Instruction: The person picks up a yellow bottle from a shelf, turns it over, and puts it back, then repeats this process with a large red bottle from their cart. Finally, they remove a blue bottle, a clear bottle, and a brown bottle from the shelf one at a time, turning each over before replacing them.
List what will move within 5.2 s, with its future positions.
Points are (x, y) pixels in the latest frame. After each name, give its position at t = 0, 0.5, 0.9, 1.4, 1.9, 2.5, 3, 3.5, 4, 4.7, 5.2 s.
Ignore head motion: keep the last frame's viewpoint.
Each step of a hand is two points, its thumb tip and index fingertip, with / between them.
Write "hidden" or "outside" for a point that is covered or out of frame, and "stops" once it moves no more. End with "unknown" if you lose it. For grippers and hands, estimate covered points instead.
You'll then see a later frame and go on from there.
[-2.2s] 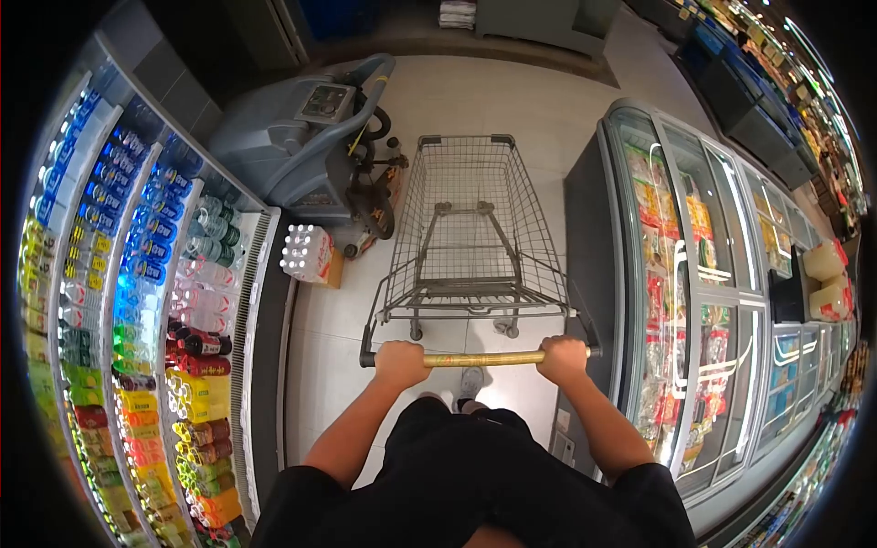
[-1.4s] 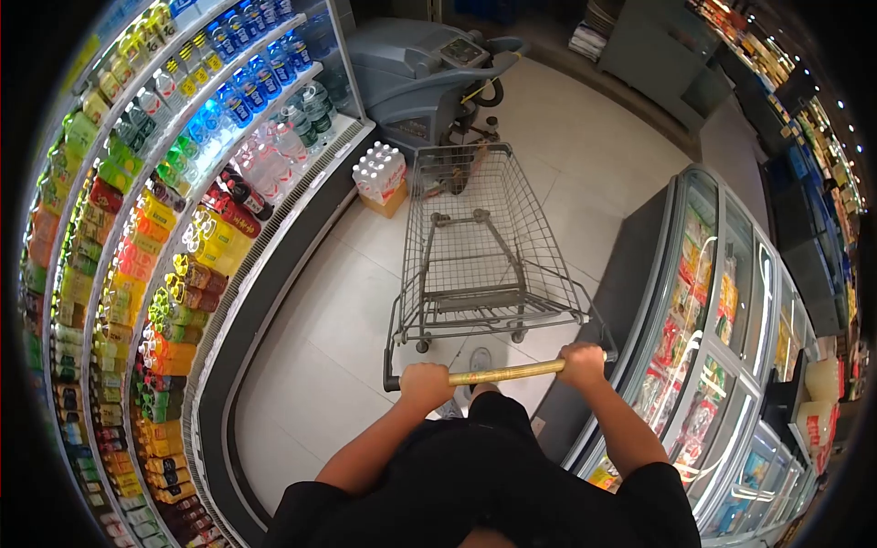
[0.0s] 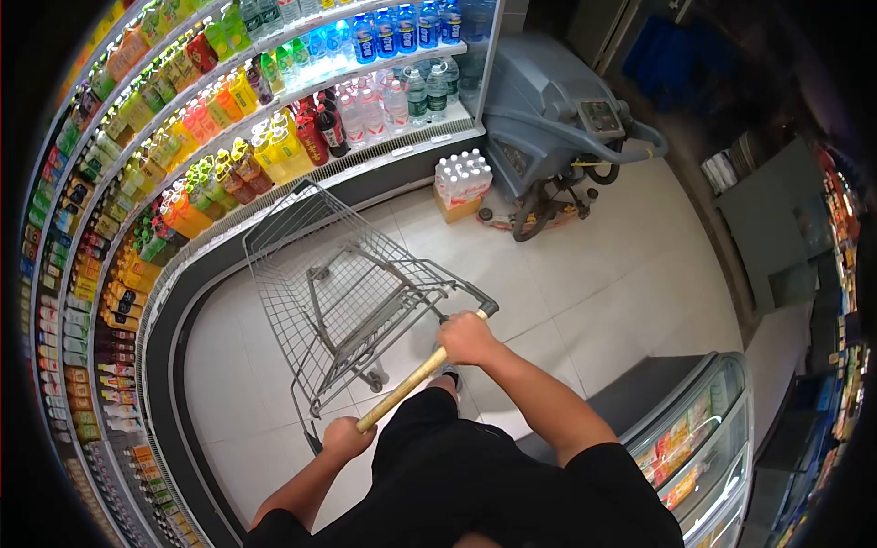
metal shopping cart with yellow handle: (354, 301) (334, 257) (336, 227) (354, 192) (339, 179) (310, 163) (291, 162) (293, 155) (307, 144) (312, 138) (318, 140)
left hand: (374, 428)/(362, 434) (397, 390)/(388, 404) (409, 355)/(402, 373) (439, 300)/(436, 324) (424, 283)/(421, 300) (405, 250)/(402, 265) (390, 241)/(388, 257) (386, 233)/(385, 248) (395, 215)/(395, 229) (399, 205)/(400, 218) (409, 207)/(409, 220)
right hand: (449, 347)/(451, 343) (444, 286)/(446, 283) (437, 246)/(438, 243) (440, 199)/(440, 197) (419, 182)/(418, 180) (395, 157)/(394, 157) (381, 153)/(380, 152) (377, 149)/(375, 147) (379, 138)/(378, 136) (378, 129)/(377, 128) (388, 129)/(384, 128)

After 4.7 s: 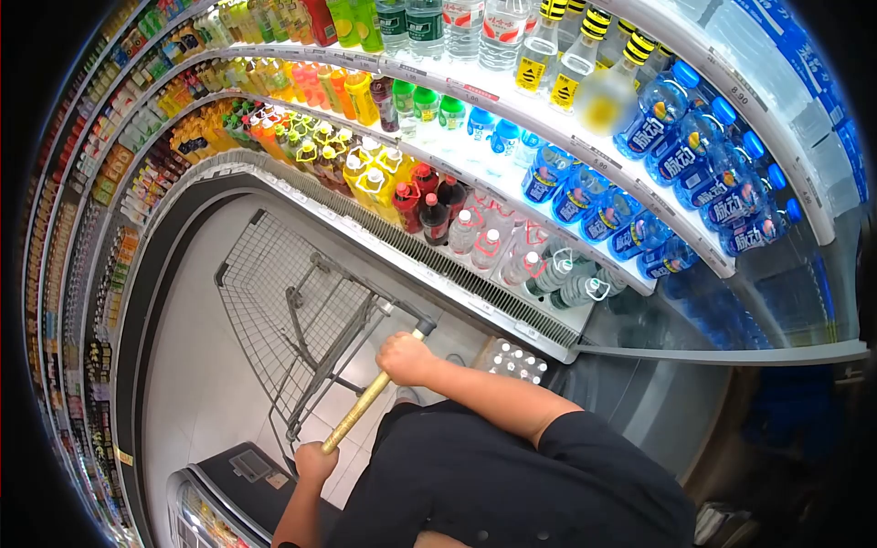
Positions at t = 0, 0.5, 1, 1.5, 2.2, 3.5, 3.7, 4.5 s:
metal shopping cart with yellow handle: (310, 326) (316, 330) (322, 334) (324, 326) (315, 324) (168, 437) stops
large clear Wahaha water bottle: (485, 249) (485, 249) (485, 249) (485, 249) (489, 255) (264, 343) (239, 351) (250, 355)
left hand: (334, 448)/(324, 455) (338, 456)/(329, 463) (344, 467)/(334, 473) (345, 466)/(334, 474) (337, 460)/(325, 468) (254, 432)/(246, 387) (219, 418)/(230, 389) (231, 433)/(227, 395)
right hand: (392, 369)/(393, 367) (397, 383)/(397, 377) (418, 321)/(421, 321) (485, 239)/(500, 230) (489, 246)/(498, 242) (176, 399)/(171, 299) (240, 452)/(227, 360) (233, 432)/(226, 380)

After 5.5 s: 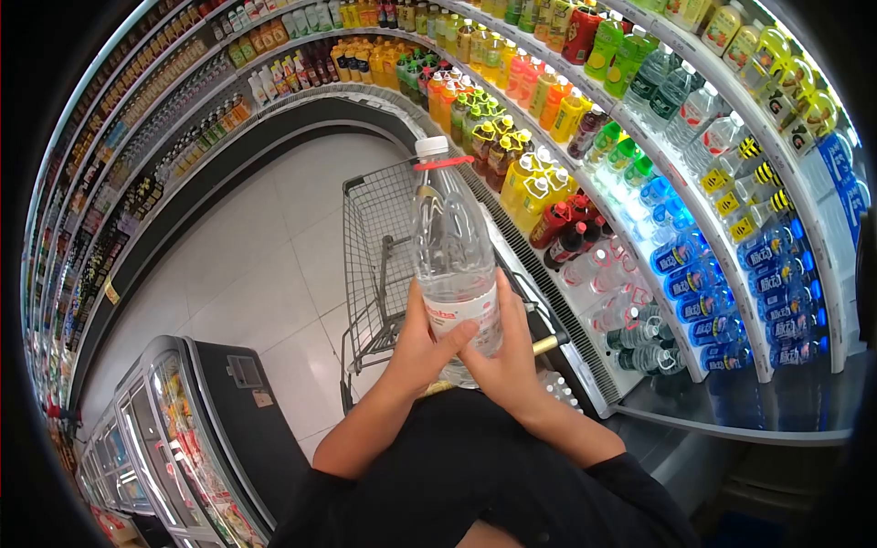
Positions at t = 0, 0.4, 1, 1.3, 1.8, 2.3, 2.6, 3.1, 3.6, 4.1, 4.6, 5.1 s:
large clear Wahaha water bottle: (455, 266) (434, 272) (446, 283) (449, 289) (438, 289) (439, 295) (440, 300) (443, 301) (438, 295) (437, 303) (435, 300) (423, 295)
left hand: (466, 320)/(441, 263) (432, 316)/(441, 267) (435, 314)/(441, 279) (435, 317)/(440, 282) (447, 324)/(426, 274) (430, 336)/(429, 278) (430, 330)/(428, 280) (438, 322)/(422, 275) (452, 320)/(429, 275) (425, 323)/(446, 275) (424, 320)/(442, 273) (422, 305)/(416, 265)
right hand: (453, 338)/(502, 270) (449, 375)/(486, 280) (459, 379)/(478, 293) (461, 385)/(482, 299) (441, 390)/(490, 302) (453, 389)/(466, 292) (446, 386)/(461, 298) (439, 383)/(477, 298) (440, 381)/(494, 294) (442, 392)/(470, 291) (440, 385)/(464, 294) (432, 383)/(479, 290)

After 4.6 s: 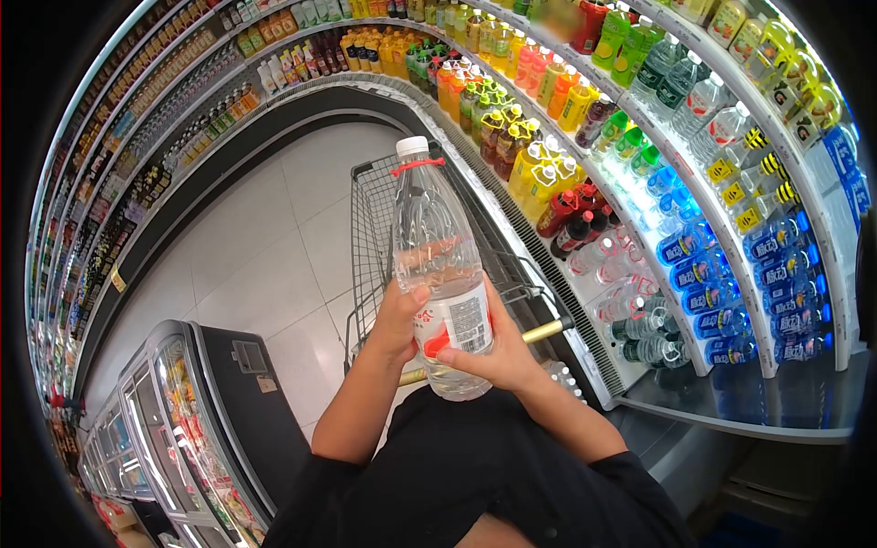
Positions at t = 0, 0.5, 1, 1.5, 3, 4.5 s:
large clear Wahaha water bottle: (440, 271) (434, 264) (431, 272) (425, 276) (426, 279) (542, 292)
left hand: (428, 287)/(448, 247) (426, 273)/(421, 238) (411, 282)/(440, 239) (427, 268)/(419, 238) (406, 275)/(430, 245) (452, 368)/(423, 358)
right hand: (442, 357)/(469, 268) (435, 356)/(484, 264) (440, 368)/(471, 264) (432, 359)/(481, 265) (441, 369)/(467, 276) (462, 340)/(474, 293)

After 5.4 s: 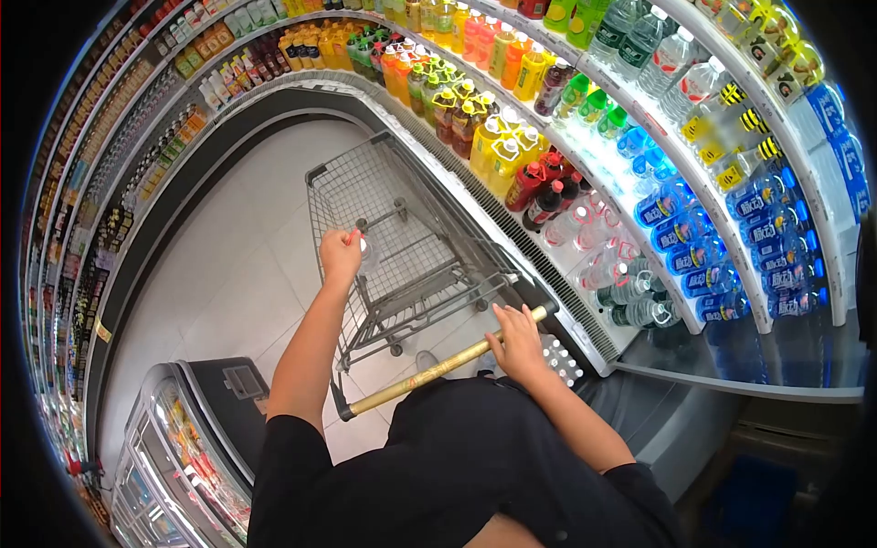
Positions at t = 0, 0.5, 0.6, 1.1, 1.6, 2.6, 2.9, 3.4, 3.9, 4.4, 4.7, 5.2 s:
metal shopping cart with yellow handle: (408, 260) (392, 246) (389, 246) (376, 245) (385, 250) (360, 243) (352, 234) (352, 223) (355, 195) (367, 179) (371, 178) (372, 171)
large clear Wahaha water bottle: (363, 252) (370, 295) (370, 295) (370, 294) (328, 247) stops
left hand: (356, 230)/(349, 245) (355, 283)/(359, 285) (351, 285)/(355, 286) (357, 297)/(344, 296) (387, 347)/(378, 315) (363, 360)/(337, 310) (360, 350)/(335, 307) (357, 336)/(336, 302) (392, 300)/(364, 255) (397, 278)/(370, 248) (395, 270)/(368, 242) (391, 265)/(367, 236)
right hand: (490, 335)/(499, 303) (490, 337)/(491, 324) (490, 338)/(491, 329) (480, 336)/(484, 331) (472, 336)/(484, 338) (430, 297)/(445, 298) (426, 283)/(441, 286) (419, 265)/(434, 265) (412, 245)/(429, 245) (422, 235)/(425, 224) (506, 191)/(506, 190) (550, 190)/(560, 183)

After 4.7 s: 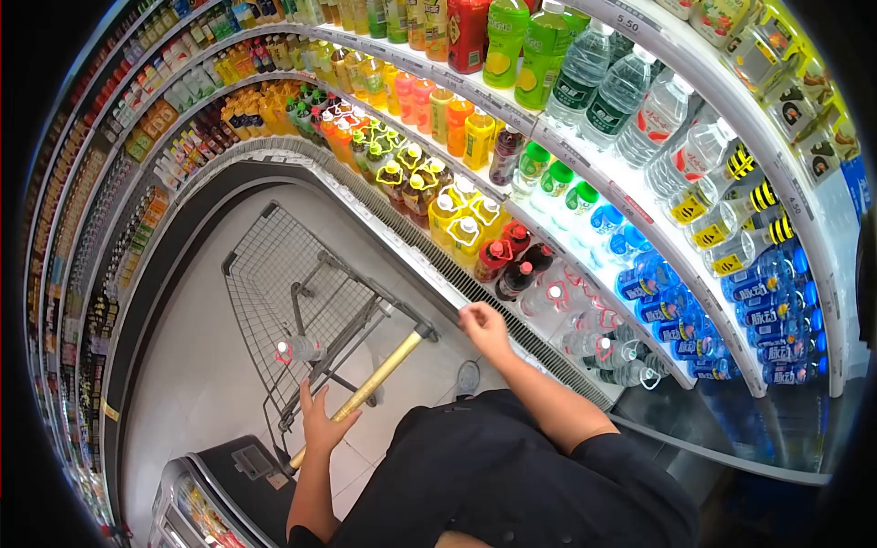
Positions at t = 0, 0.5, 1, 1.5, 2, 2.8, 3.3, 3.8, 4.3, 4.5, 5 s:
metal shopping cart with yellow handle: (315, 315) (315, 304) (309, 297) (306, 301) (283, 304) (211, 311) stops
dark herbal tea bottle with red cap and label: (515, 281) (513, 282) (512, 282) (497, 301) (470, 290) (332, 284) (324, 282) (327, 283) (325, 267) (324, 272) (320, 275)
left hand: (358, 415)/(327, 389) (354, 409)/(324, 383) (351, 400)/(318, 373) (350, 399)/(317, 372) (345, 392)/(315, 377) (307, 339)/(284, 268) (229, 264)/(280, 247) (228, 271)/(275, 253) (267, 307)/(251, 253) (267, 306)/(248, 255) (267, 316)/(254, 265)
right hand: (460, 314)/(461, 310) (517, 274)/(528, 262) (515, 277)/(525, 271) (500, 296)/(511, 290) (459, 289)/(477, 273) (287, 338)/(298, 247) (287, 367)/(319, 266) (293, 367)/(320, 266) (285, 354)/(300, 270) (282, 344)/(293, 279) (278, 344)/(291, 273)

